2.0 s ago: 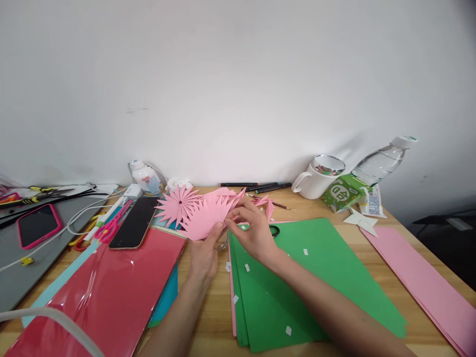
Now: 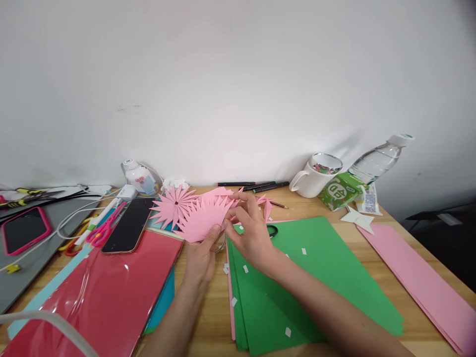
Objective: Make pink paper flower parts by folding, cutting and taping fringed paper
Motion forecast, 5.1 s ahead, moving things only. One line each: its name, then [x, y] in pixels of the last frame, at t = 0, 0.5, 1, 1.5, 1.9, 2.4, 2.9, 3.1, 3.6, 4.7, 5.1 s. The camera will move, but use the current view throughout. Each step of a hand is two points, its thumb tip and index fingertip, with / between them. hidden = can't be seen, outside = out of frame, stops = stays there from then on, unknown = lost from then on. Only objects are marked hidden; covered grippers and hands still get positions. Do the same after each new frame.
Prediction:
pink spiky paper fan (half flower): [204, 219] [204, 219] [205, 219] [204, 219] [202, 217] [201, 218] [205, 219] [205, 218] [207, 217] [208, 218] [214, 214]
left hand: [221, 223]/[210, 207] [219, 223]/[208, 205] [222, 223]/[215, 211] [222, 224]/[210, 206] [216, 222]/[212, 214] [217, 222]/[202, 204] [222, 224]/[210, 208] [222, 225]/[210, 208] [222, 223]/[210, 207] [220, 226]/[204, 210] [223, 224]/[216, 215]
right hand: [228, 219]/[225, 224] [226, 219]/[223, 224] [228, 222]/[226, 228] [230, 220]/[228, 227] [239, 230]/[236, 232] [221, 220]/[225, 215] [217, 221]/[229, 226] [216, 223]/[230, 228] [220, 222]/[232, 223] [218, 223]/[232, 224] [221, 224]/[224, 220]

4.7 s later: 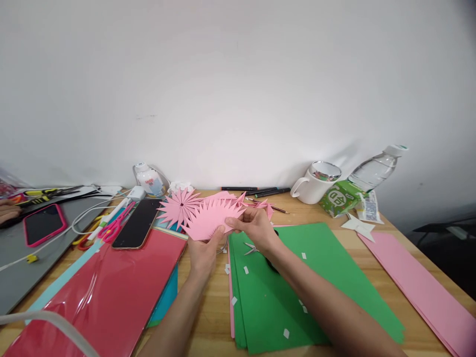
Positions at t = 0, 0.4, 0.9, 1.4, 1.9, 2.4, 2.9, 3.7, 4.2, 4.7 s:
pink spiky paper fan (half flower): [212, 218] [218, 215] [222, 211] [228, 216] [237, 221] [231, 220] [232, 230] [236, 236] [244, 240] [246, 244]
left hand: [223, 225]/[208, 211] [226, 224]/[219, 216] [220, 222]/[219, 216] [228, 226]/[224, 222] [231, 227]/[230, 227] [234, 230]/[229, 224] [242, 240]/[235, 221] [232, 240]/[232, 219] [244, 246]/[245, 235] [240, 244]/[249, 242]
right hand: [222, 222]/[234, 224] [224, 223]/[227, 220] [229, 223]/[231, 215] [229, 229]/[236, 230] [250, 219]/[248, 214] [241, 248]/[251, 210] [255, 239]/[266, 214] [258, 236]/[253, 213] [250, 243]/[248, 221] [249, 244]/[243, 234]

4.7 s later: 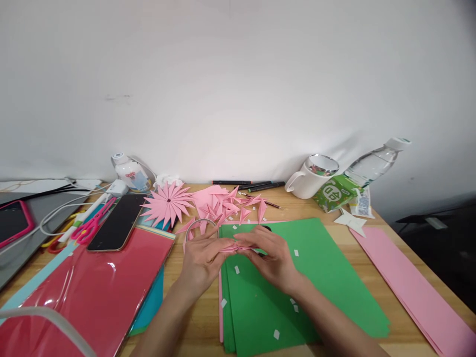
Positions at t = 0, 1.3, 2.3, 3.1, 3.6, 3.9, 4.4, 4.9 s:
pink spiky paper fan (half flower): [237, 247] [238, 254] [245, 254] [244, 254] [239, 258] [242, 246] [244, 238] [238, 239]
thin roll of tape: [201, 235] [198, 246] [202, 238] [202, 238] [201, 239] [201, 242] [201, 248] [201, 247]
left hand: [230, 246]/[240, 244] [244, 262]/[238, 252] [242, 258]/[247, 244] [242, 260]/[247, 246] [222, 239]/[230, 226] [200, 224]/[227, 226] [235, 247]/[232, 238] [236, 247]/[231, 243]
right hand: [239, 247]/[233, 237] [240, 260]/[241, 240] [257, 251]/[250, 247] [252, 254]/[248, 249] [244, 249]/[243, 238] [249, 246]/[244, 234] [243, 250]/[244, 231] [251, 238]/[249, 233]

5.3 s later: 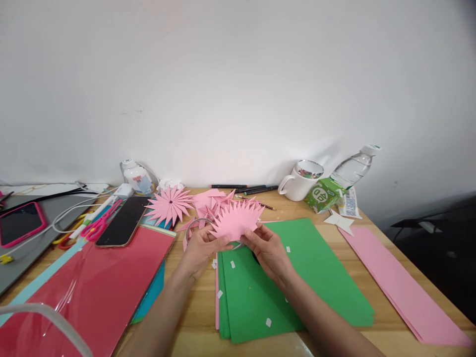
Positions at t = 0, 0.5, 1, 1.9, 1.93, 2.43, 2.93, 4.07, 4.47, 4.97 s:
pink spiky paper fan (half flower): [236, 220] [236, 222] [246, 213] [215, 258] [214, 259] [207, 256] [193, 263] stops
thin roll of tape: [199, 233] [200, 233] [203, 236] [199, 235] [199, 236] [178, 217] [169, 228] stops
left hand: [234, 238]/[229, 231] [235, 236]/[230, 229] [201, 213]/[203, 213] [193, 226]/[191, 218] [192, 225]/[190, 218] [164, 211]/[168, 209] [249, 226]/[252, 216] [254, 236]/[263, 255] [257, 243]/[257, 220] [241, 222]/[260, 247]
right hand: [247, 231]/[250, 226] [242, 236]/[249, 233] [254, 223]/[258, 224] [230, 258]/[233, 247] [230, 258]/[233, 247] [219, 259]/[225, 246] [277, 186]/[255, 192] [245, 259]/[234, 215] [294, 193]/[250, 174] [274, 236]/[255, 180]

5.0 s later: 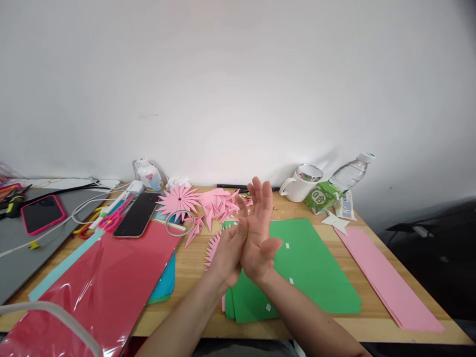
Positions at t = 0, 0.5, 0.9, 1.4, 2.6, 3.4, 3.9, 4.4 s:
left hand: [251, 216]/[266, 238] [272, 241]/[272, 214] [268, 235]/[260, 217] [265, 220]/[266, 210] [246, 205]/[250, 186] [280, 244]/[262, 192] [265, 222]/[255, 204] [243, 197]/[242, 187]
right hand: [280, 226]/[264, 181] [323, 193]/[269, 165] [317, 204]/[267, 169] [312, 199]/[256, 167] [291, 173]/[251, 160] [299, 168]/[259, 157] [298, 175]/[251, 155] [275, 194]/[247, 162]

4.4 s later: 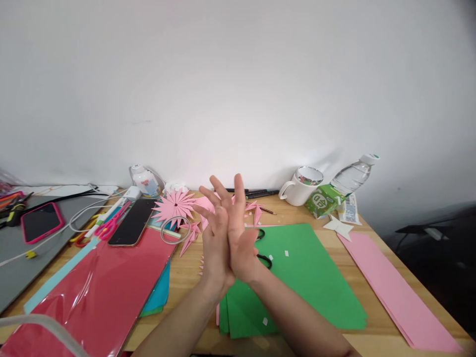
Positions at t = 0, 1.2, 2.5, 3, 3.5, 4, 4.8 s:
right hand: [261, 211]/[237, 171] [262, 207]/[243, 170] [279, 196]/[261, 169] [336, 184]/[290, 154] [315, 179]/[269, 173] [330, 183]/[281, 174] [366, 228]/[323, 218]

